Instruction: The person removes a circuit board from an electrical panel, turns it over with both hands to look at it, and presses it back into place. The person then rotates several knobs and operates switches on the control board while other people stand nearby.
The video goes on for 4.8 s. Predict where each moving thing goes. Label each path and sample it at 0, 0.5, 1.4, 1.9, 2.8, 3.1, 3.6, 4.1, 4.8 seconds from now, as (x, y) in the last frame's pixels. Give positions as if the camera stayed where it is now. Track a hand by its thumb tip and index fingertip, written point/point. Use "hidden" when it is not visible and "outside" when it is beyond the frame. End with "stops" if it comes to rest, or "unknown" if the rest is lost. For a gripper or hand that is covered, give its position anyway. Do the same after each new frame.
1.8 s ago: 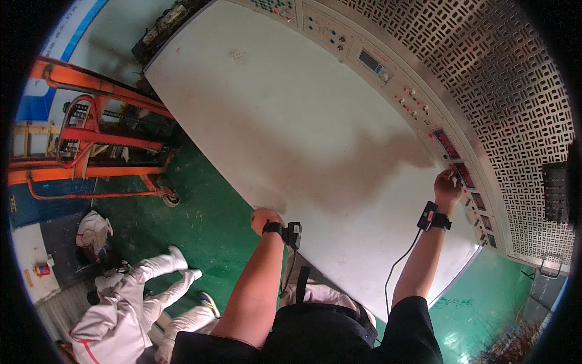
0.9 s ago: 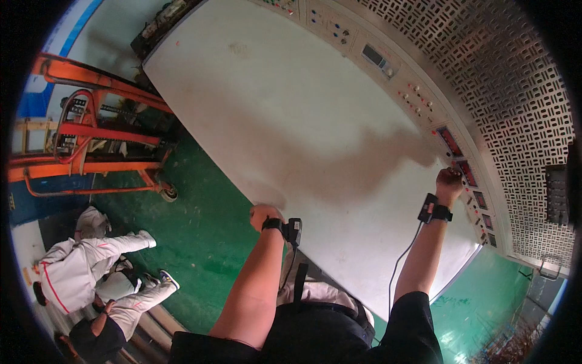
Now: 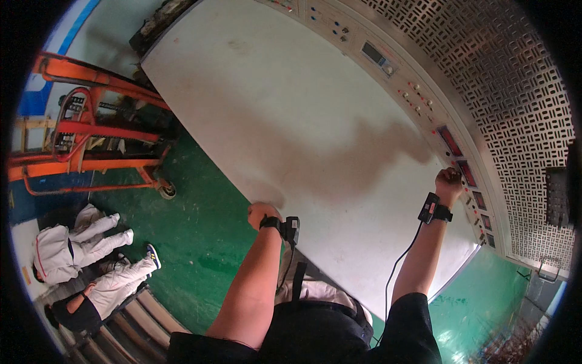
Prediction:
silver rotary knob: (481, 242) (481, 242) (481, 242) (481, 242) (485, 236) (483, 231) (484, 234) (483, 232) (481, 227)
left hand: (251, 209)/(261, 209) (260, 207)/(257, 211) (239, 197)/(233, 192) (243, 186)/(234, 182) (233, 173)/(238, 178) (225, 175)/(232, 177) (237, 173)/(242, 178) (231, 168)/(236, 175) (235, 168)/(243, 169)
right hand: (460, 175)/(455, 169) (458, 199)/(455, 197) (474, 216)/(469, 216) (476, 225)/(468, 222) (484, 232)/(481, 227) stops

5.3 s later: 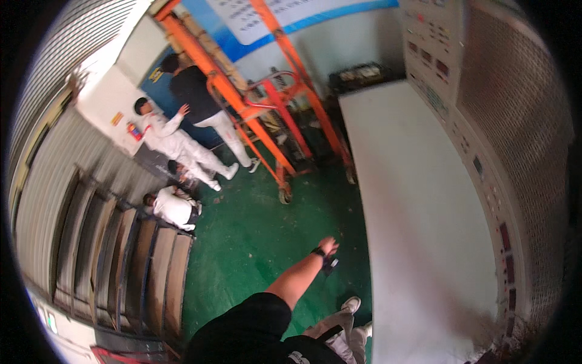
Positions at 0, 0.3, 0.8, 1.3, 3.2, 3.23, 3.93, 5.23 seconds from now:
left hand: (328, 240)/(329, 243) (240, 295)/(244, 296) (230, 313)/(228, 318) (242, 315)/(236, 321) (242, 323)/(243, 321) (241, 323)/(243, 321) (236, 324)/(237, 324) (231, 314)/(236, 314)

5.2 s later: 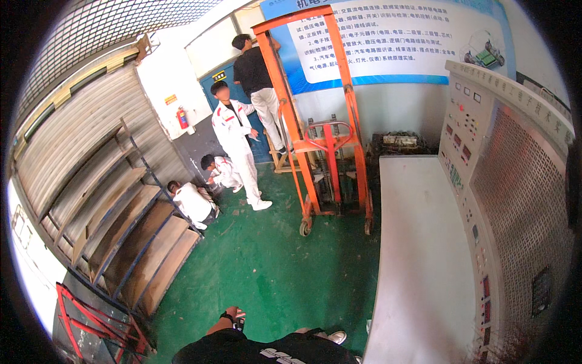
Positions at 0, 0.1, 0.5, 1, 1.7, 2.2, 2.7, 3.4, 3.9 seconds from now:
left hand: (235, 306)/(240, 308) (235, 308)/(239, 310) (243, 305)/(247, 304) (231, 306)/(233, 308) (262, 265)/(265, 267) (333, 182)/(335, 181) (398, 128)/(393, 133) (454, 126)/(454, 122) (452, 122)/(453, 127)
right hand: outside outside outside outside outside (422, 334)/(420, 334) (426, 274)/(425, 274) (401, 252)/(403, 255) (387, 237)/(387, 240)

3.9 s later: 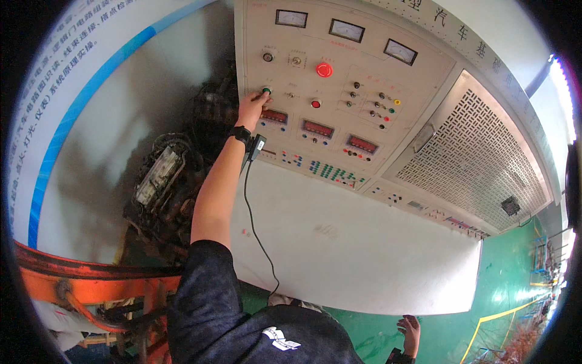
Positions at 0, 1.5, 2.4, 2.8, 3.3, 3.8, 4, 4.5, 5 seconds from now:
left hand: (267, 92)/(269, 97) (316, 105)/(315, 113) (296, 99)/(288, 104) (297, 98)/(288, 101) (297, 112)/(288, 112) (329, 82)/(318, 82) (332, 77)/(316, 77) (332, 71)/(319, 71) (334, 74)/(320, 73)
right hand: (407, 319)/(405, 317) (393, 311)/(392, 309) (394, 314)/(392, 311) (395, 315)/(394, 313) (391, 313)/(391, 310) (390, 312)/(389, 309) (386, 312)/(386, 308) (386, 311)/(386, 309) (384, 316)/(383, 313)

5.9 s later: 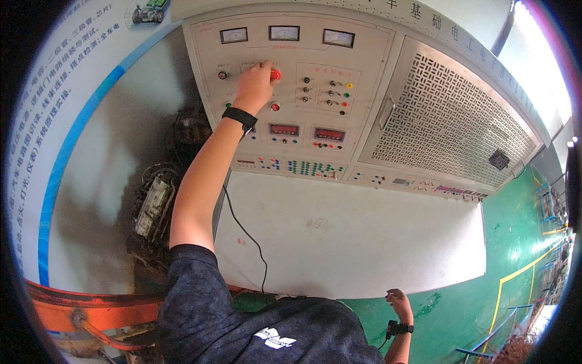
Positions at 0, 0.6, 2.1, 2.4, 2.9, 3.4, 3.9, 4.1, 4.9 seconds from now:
left hand: (277, 80)/(269, 69) (271, 74)/(258, 80) (244, 75)/(243, 74) (253, 75)/(247, 77) (250, 76)/(240, 79) (239, 295)/(234, 295) outside outside outside
right hand: (388, 295)/(387, 292) (384, 290)/(384, 288) (389, 301)/(387, 299) (389, 294)/(387, 292) (392, 300)/(390, 297) (386, 279)/(383, 277) (339, 282)/(334, 282) (331, 295)/(327, 293) (333, 330)/(332, 328)

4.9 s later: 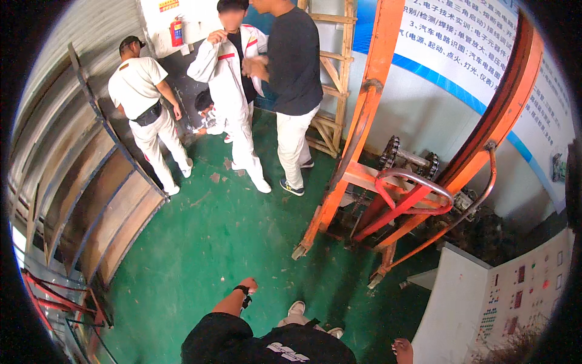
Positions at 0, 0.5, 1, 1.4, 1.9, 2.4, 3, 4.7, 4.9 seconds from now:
left hand: (254, 287)/(252, 287) (282, 287)/(282, 290) (423, 268)/(417, 266) (520, 269)/(519, 267) (549, 272)/(549, 267) (545, 276)/(544, 274) stops
right hand: (397, 340)/(395, 339) (412, 358)/(413, 355) outside outside (319, 363)/(316, 358) (316, 359)/(313, 355) outside outside outside

